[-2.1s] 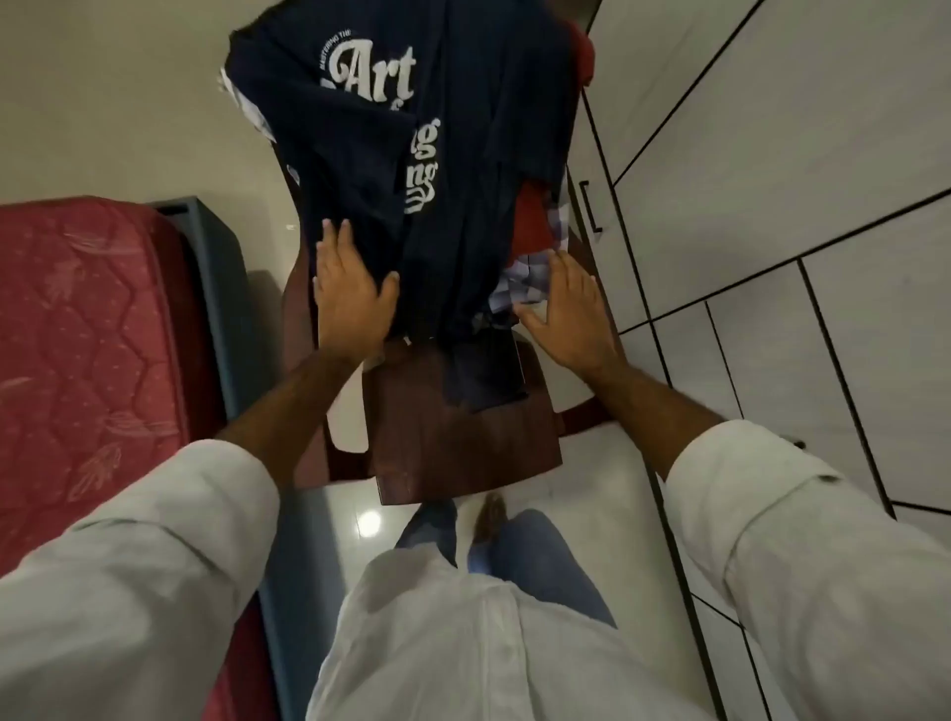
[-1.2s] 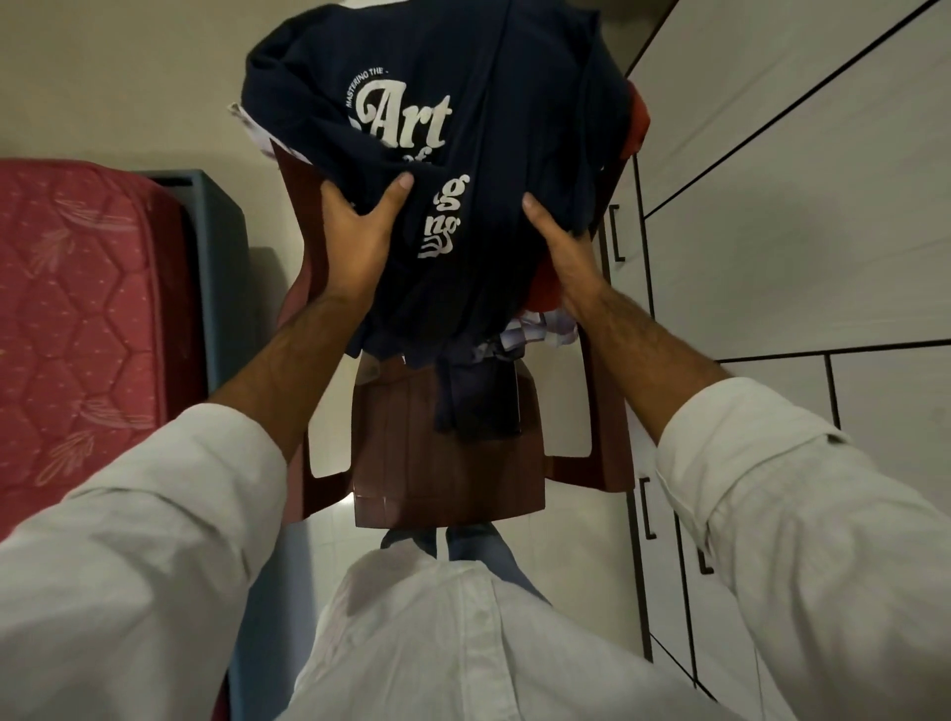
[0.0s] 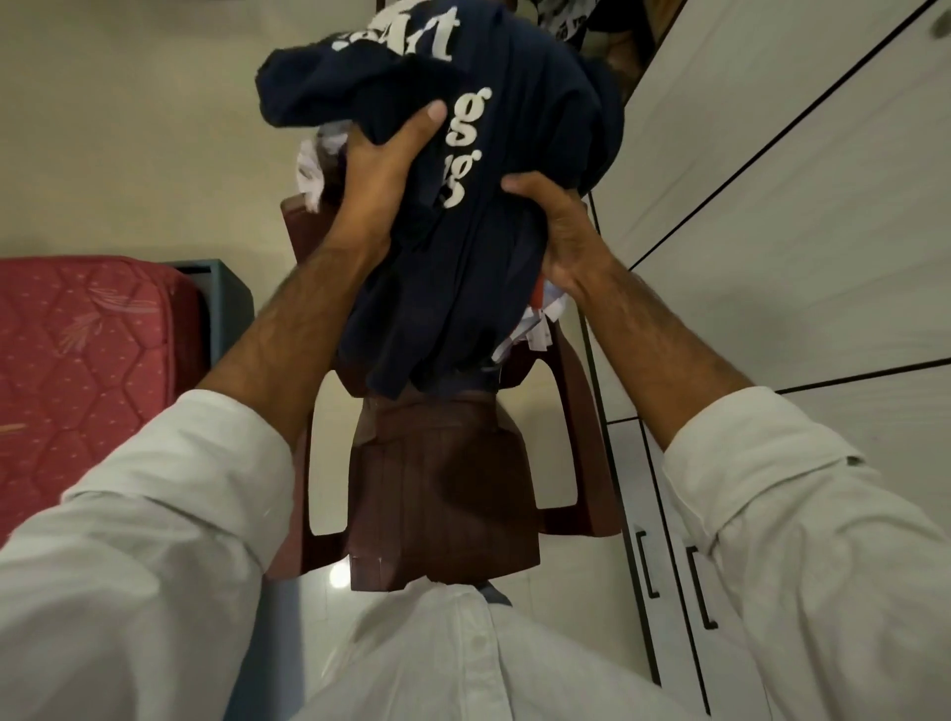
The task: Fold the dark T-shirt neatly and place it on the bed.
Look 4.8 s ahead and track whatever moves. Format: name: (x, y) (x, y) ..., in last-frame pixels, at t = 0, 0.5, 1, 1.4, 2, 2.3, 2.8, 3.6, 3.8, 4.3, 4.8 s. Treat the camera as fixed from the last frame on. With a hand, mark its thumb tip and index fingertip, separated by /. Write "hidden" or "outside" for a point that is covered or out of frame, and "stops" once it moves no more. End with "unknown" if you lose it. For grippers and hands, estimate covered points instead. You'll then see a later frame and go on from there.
navy T-shirt with white lettering: (453, 171) (487, 355) (526, 562) (506, 641) outside outside outside hidden hidden hidden hidden
pile of plaid, red and other clothes: (535, 312) (462, 402) (383, 499) (460, 450) outside outside outside outside outside outside outside

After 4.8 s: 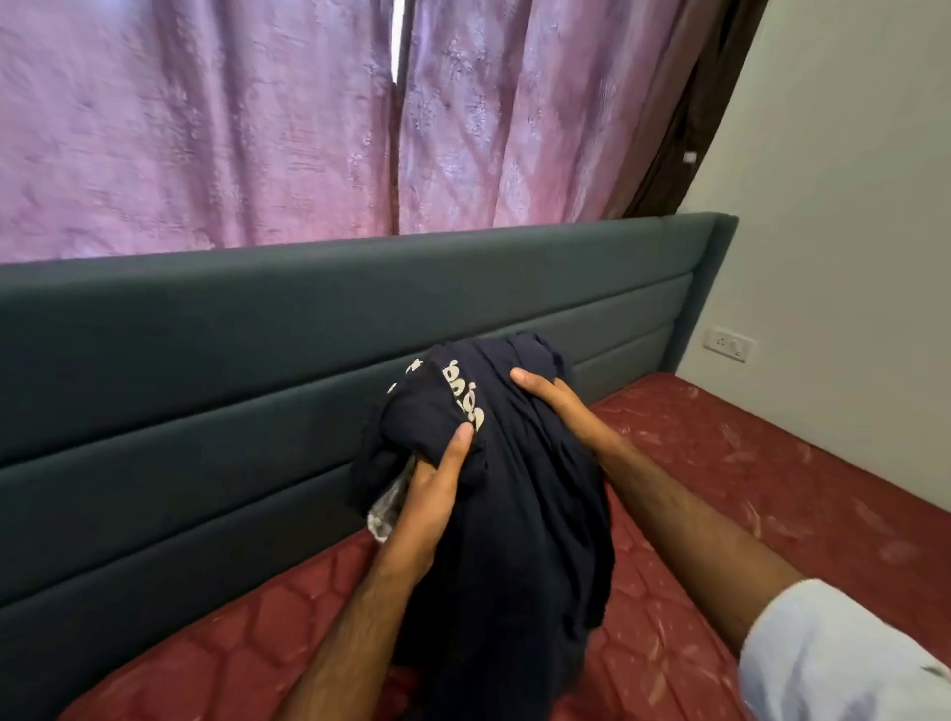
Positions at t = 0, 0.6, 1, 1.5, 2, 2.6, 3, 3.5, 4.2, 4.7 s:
navy T-shirt with white lettering: (505, 498) (782, 556) (788, 693) outside outside outside outside outside outside outside
pile of plaid, red and other clothes: (388, 508) (632, 538) (626, 674) (691, 628) stops
left hand: (470, 425)/(455, 409) (773, 489)/(729, 477) (702, 650)/(679, 653) (713, 657)/(686, 643) (695, 627)/(704, 630) outside outside outside outside outside
right hand: (510, 375)/(497, 373) (783, 434)/(757, 420) (771, 561)/(773, 534) (726, 650)/(732, 651) outside outside outside outside outside outside

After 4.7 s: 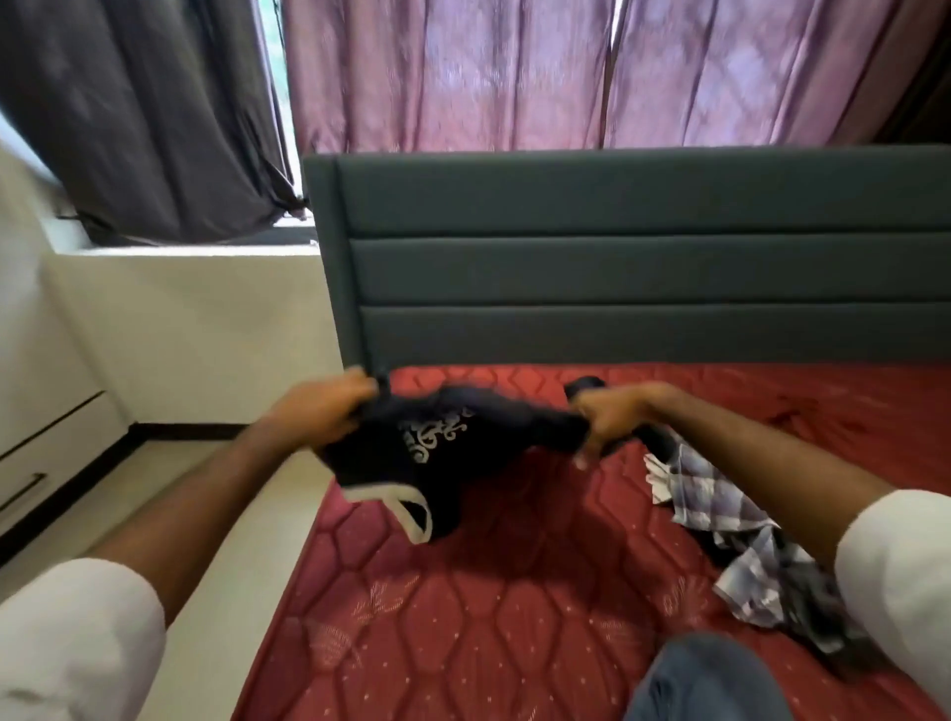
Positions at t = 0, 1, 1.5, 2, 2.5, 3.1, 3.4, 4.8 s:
navy T-shirt with white lettering: (453, 439) (491, 300) (485, 409) (484, 539) (492, 549) (492, 549) (474, 552) (463, 559)
left hand: (359, 421)/(368, 405) (380, 224)/(373, 209) (363, 446)/(380, 438) (349, 668)/(359, 645) (439, 598)/(418, 609) (291, 623)/(282, 592) (291, 623)/(303, 596) outside/(307, 708)
right hand: (580, 463)/(574, 444) (640, 250)/(633, 201) (628, 444)/(615, 437) (668, 632)/(633, 610) (618, 569)/(599, 576) (358, 712)/(306, 675) (338, 711)/(312, 701) (365, 720)/(346, 678)

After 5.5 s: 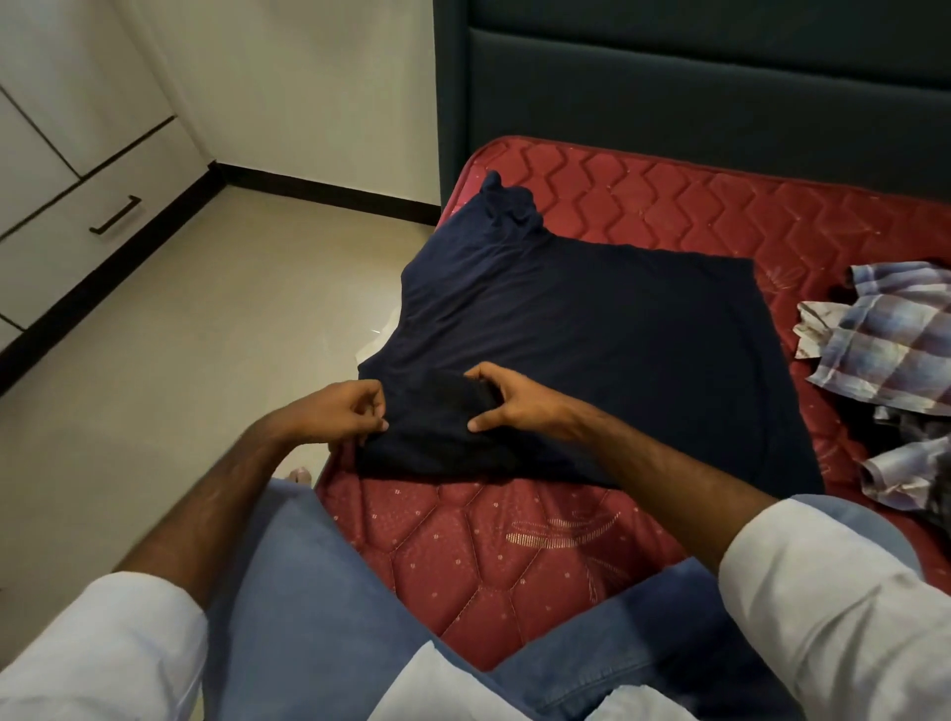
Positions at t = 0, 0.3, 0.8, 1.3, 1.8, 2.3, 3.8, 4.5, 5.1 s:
navy T-shirt with white lettering: (582, 349) (583, 358) (585, 368) (587, 388) (577, 387) (580, 381) (596, 376) (606, 325) (598, 328)
left hand: (385, 428)/(375, 422) (435, 383)/(443, 377) (501, 534)/(450, 529) (491, 537)/(508, 469) (484, 511)/(479, 487) (536, 511)/(545, 479) (459, 486)/(473, 466) (497, 290)/(517, 273) (469, 317)/(437, 291)
right hand: (470, 435)/(461, 398) (507, 490)/(469, 487) (683, 515)/(662, 477) (725, 520)/(720, 518) (755, 517)/(735, 506) (780, 467)/(785, 454) (764, 493)/(735, 490) (754, 376)/(738, 363) (759, 387)/(751, 364)

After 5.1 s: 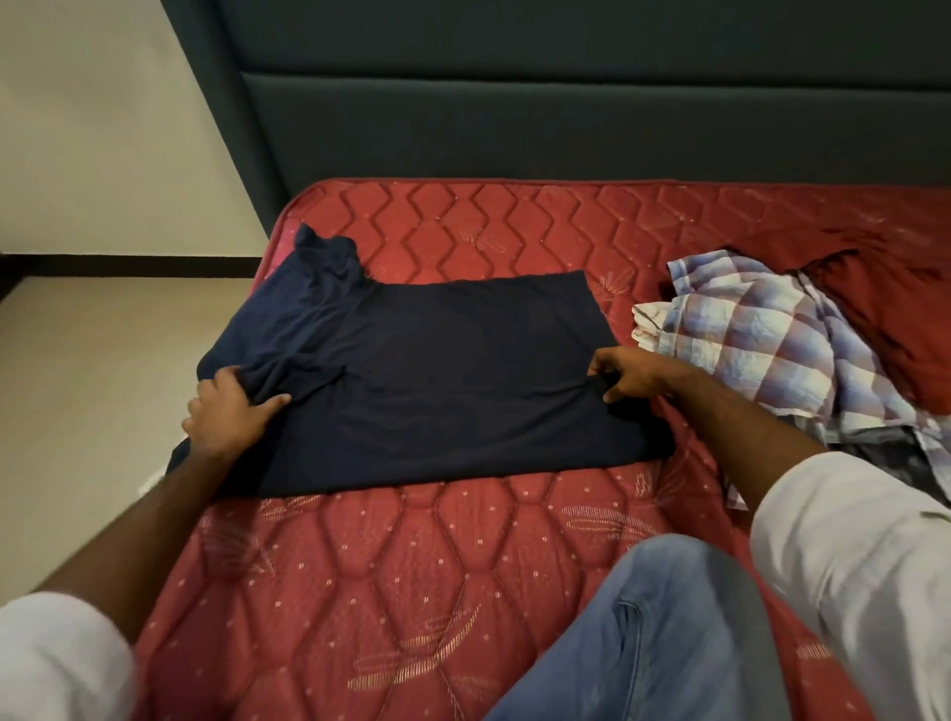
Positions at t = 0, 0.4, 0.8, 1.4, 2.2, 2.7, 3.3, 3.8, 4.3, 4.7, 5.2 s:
navy T-shirt with white lettering: (431, 384) (435, 382) (443, 380) (420, 377) (419, 376) (415, 372) (424, 378) (434, 378) (409, 378) (426, 378) (432, 375)
left hand: (283, 404)/(241, 382) (221, 375)/(222, 381) (258, 367)/(254, 374) (229, 406)/(220, 407) (221, 426)/(201, 410) (225, 428)/(232, 412) (228, 410)/(217, 404) (220, 428)/(227, 401) (344, 467)/(340, 417) (355, 393)/(344, 378) (335, 392)/(329, 362)
right hand: (607, 404)/(594, 382) (612, 375)/(606, 365) (461, 408)/(444, 385) (278, 366)/(277, 363) (279, 353)/(297, 346) (297, 305)/(280, 307) (350, 396)/(350, 380) (360, 408)/(359, 385) (487, 417)/(478, 383) (587, 382)/(592, 375) (611, 363)/(607, 345)

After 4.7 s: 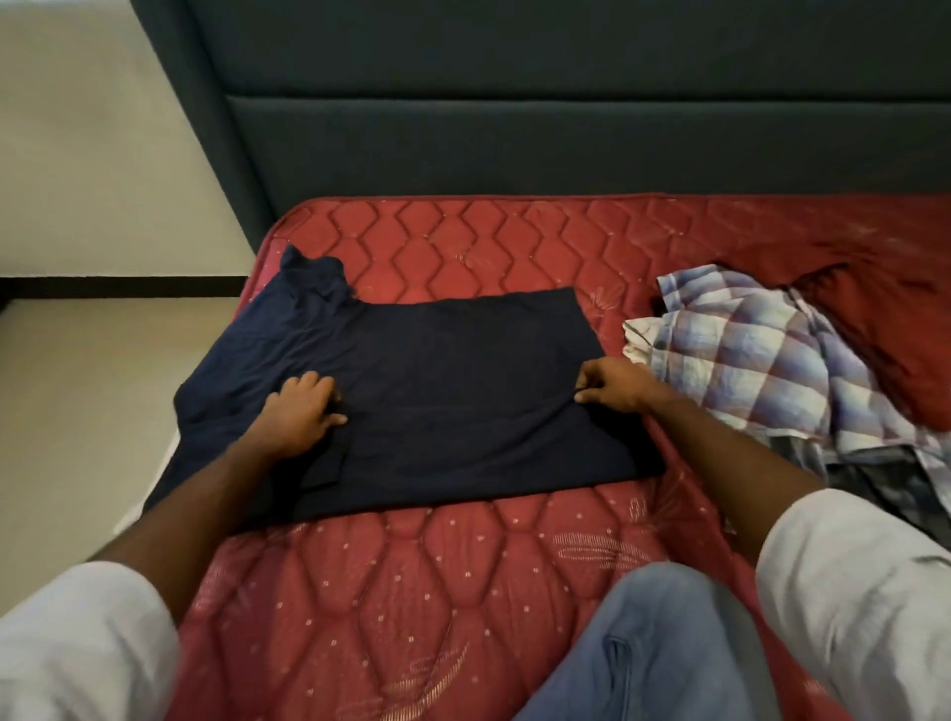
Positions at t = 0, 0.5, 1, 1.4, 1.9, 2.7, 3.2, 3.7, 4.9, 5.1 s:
navy T-shirt with white lettering: (413, 401) (418, 399) (407, 436) (407, 436) (407, 436) (407, 436) (421, 445) (431, 449) (430, 505) (408, 500)
left hand: (340, 418)/(329, 403) (319, 418)/(313, 387) (314, 523)/(342, 447) (286, 515)/(324, 451) (254, 623)/(333, 540) (369, 402)/(355, 365) (360, 376)/(353, 345) (333, 347)/(331, 334) (320, 438)/(322, 424) (237, 422)/(247, 392)
right hand: (578, 403)/(582, 396) (602, 383)/(597, 365) (559, 484)/(511, 434) (597, 476)/(518, 441) (621, 559)/(538, 510) (541, 339)/(537, 320) (549, 339)/(531, 326) (572, 328)/(568, 314) (586, 433)/(568, 419) (498, 432)/(477, 427)

